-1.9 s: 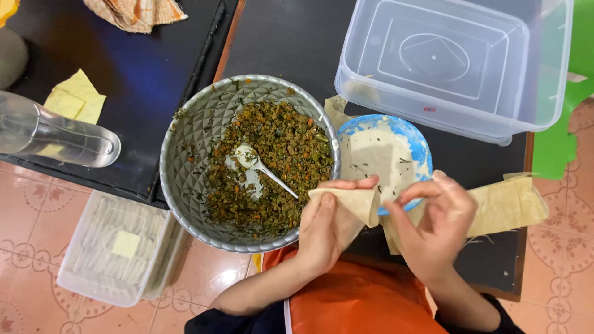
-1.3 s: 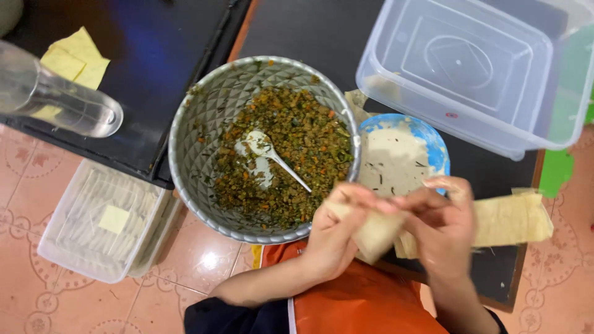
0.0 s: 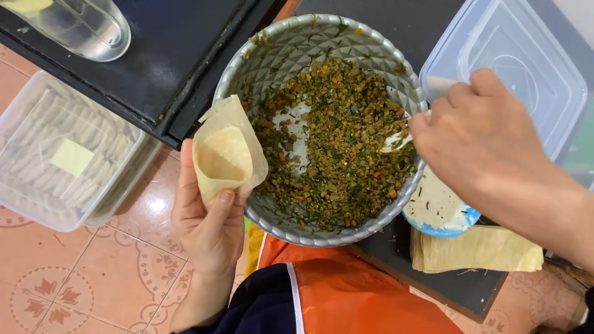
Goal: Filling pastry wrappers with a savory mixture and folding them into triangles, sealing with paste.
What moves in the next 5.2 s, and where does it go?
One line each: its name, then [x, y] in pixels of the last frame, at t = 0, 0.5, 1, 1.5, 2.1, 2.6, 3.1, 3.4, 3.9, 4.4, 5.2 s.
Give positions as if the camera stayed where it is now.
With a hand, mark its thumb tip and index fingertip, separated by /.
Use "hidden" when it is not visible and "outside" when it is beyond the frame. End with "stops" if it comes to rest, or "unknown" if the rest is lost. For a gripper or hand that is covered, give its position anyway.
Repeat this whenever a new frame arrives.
white plastic spoon: [407, 138] [399, 144] [362, 110] [383, 185] [380, 144] [377, 165] [390, 156] [410, 157] [418, 168] [373, 138] [373, 138]
thin pastry wrapper: [227, 153] [231, 156] [233, 156] [237, 156] [237, 154] [240, 154] [301, 172] [333, 183] [354, 173] [373, 194] [349, 246]
left hand: [230, 192]/[186, 150] [232, 193]/[191, 149] [234, 192]/[195, 148] [238, 191]/[199, 147] [237, 189]/[196, 146] [240, 190]/[197, 145] [297, 206]/[265, 157] [330, 217]/[311, 162] [336, 213]/[322, 156] [350, 229]/[336, 170] [360, 190]/[364, 156]
right hand: [459, 130]/[454, 144] [413, 152]/[427, 149] [393, 97]/[377, 101] [384, 177]/[393, 190] [421, 142]/[407, 132] [392, 160]/[383, 163] [419, 155]/[405, 157] [453, 161]/[444, 159] [493, 206]/[505, 195] [452, 258]/[470, 196] [385, 261]/[356, 260]

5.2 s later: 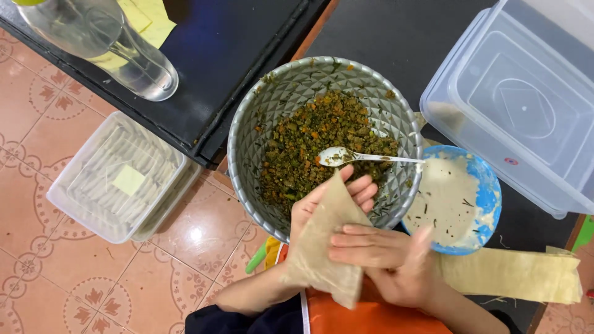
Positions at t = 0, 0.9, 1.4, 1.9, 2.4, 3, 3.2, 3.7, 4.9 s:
thin pastry wrapper: [329, 243] [356, 202] [372, 226] [383, 252] [386, 258] [387, 241] [386, 241] [377, 224] [453, 103]
left hand: [342, 195]/[350, 168] [362, 203]/[370, 201] [391, 245]/[392, 244] [408, 246]/[404, 206] [417, 240]/[396, 274] [455, 260]/[454, 217] [450, 259]/[451, 219] [439, 234]/[437, 183] [438, 275]/[449, 264]
right hand: [357, 255]/[332, 253] [396, 262]/[409, 204] [441, 211]/[440, 205] [452, 268]/[478, 206] [476, 258]/[517, 212] [468, 243]/[448, 230] [499, 224]/[523, 205] [397, 278]/[385, 234] [440, 278]/[474, 260]

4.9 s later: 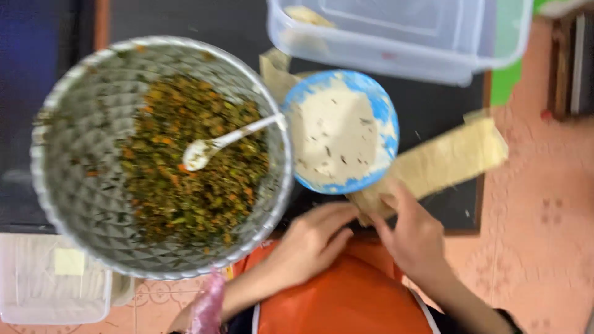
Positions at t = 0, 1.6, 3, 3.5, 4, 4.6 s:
thin pastry wrapper: [427, 169] [405, 257] [321, 258] [312, 267] [278, 220] [287, 241]
left hand: [349, 231]/[358, 211] [412, 261]/[416, 216] [268, 267]/[264, 229] [262, 310]/[280, 230] [246, 230]/[260, 205] [250, 248]/[257, 200]
right hand: [370, 217]/[393, 182] [427, 252]/[425, 202] [343, 220]/[349, 154] [335, 233]/[361, 170] [321, 204]/[365, 181] [314, 211]/[345, 164]

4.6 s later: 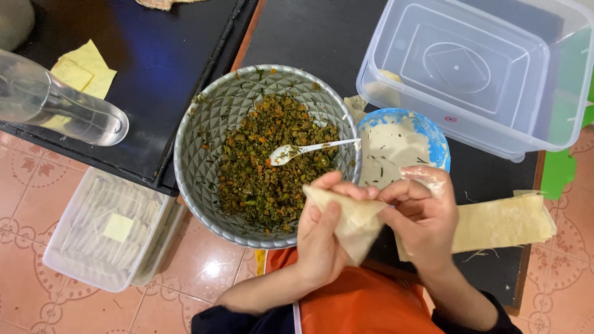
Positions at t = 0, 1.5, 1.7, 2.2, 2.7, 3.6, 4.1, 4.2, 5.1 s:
white plastic spoon: [309, 148] [296, 187] [314, 172] [281, 174] [297, 188] [304, 178] [309, 179] stops
thin pastry wrapper: [355, 221] [201, 197] [213, 195] [256, 174] [201, 190] [265, 185] [265, 200] [273, 202] [294, 239]
left hand: [334, 209]/[343, 181] [189, 226]/[173, 196] [216, 222]/[189, 192] [244, 202]/[233, 171] [185, 220]/[173, 184] [249, 212]/[242, 177] [269, 230]/[256, 188] [268, 235]/[271, 186] [273, 204]/[297, 166]
right hand: [376, 210]/[412, 176] [303, 182]/[288, 166] [316, 174]/[308, 150] [300, 187]/[297, 179] [310, 184]/[288, 168] [325, 187]/[327, 180] [301, 219]/[283, 175] [300, 237]/[276, 210] [323, 247]/[296, 233]

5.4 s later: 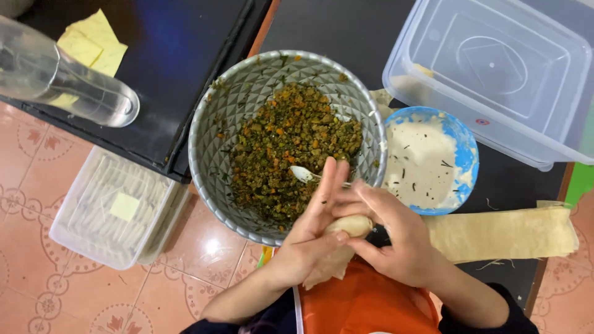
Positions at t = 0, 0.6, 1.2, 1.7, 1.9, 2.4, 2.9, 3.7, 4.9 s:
thin pastry wrapper: [345, 234] [308, 185] [349, 208] [389, 301] [366, 251] [356, 217] [358, 208] [369, 236] hidden
left hand: [343, 232]/[329, 165] [314, 196]/[326, 191] [354, 226]/[357, 204] [394, 282]/[420, 284] [372, 264]/[403, 236] [372, 225]/[378, 200] [391, 225]/[390, 188] [403, 244]/[379, 157] [412, 238]/[427, 226]
right hand: [341, 234]/[348, 202] [402, 191]/[407, 150] [423, 174]/[432, 153] [438, 275]/[409, 186] [414, 268]/[500, 231] [409, 223]/[450, 192] [453, 188]/[427, 167] [396, 230]/[389, 209] [421, 246]/[450, 236]

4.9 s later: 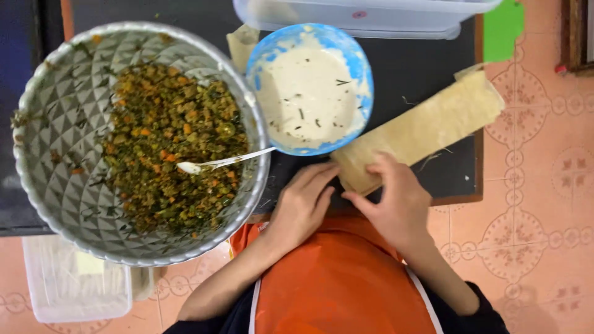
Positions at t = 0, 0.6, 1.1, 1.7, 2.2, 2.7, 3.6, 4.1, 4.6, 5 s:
thin pastry wrapper: [418, 130] [441, 131] [568, 144] [407, 199] [407, 199] [407, 199] [407, 199] [407, 199] [407, 199] hidden
thin pastry wrapper: hidden hidden hidden [423, 134] [472, 165] [399, 222] [294, 198] [308, 225] [292, 206] [288, 225]
left hand: [331, 187]/[340, 167] [369, 187]/[374, 173] [372, 184]/[377, 173] [369, 191]/[360, 178] [357, 177]/[357, 180] [389, 246]/[394, 188] [264, 230]/[250, 189] [244, 233]/[223, 186] [254, 225]/[241, 174] [244, 227]/[234, 168]
right hand: [353, 184]/[373, 163] [388, 163]/[402, 130] [484, 158]/[523, 122] [376, 177]/[380, 136] [552, 168]/[559, 163] [447, 218]/[437, 209] [286, 221]/[291, 125] [295, 214]/[297, 139] [282, 226]/[294, 110] [320, 222]/[291, 196]

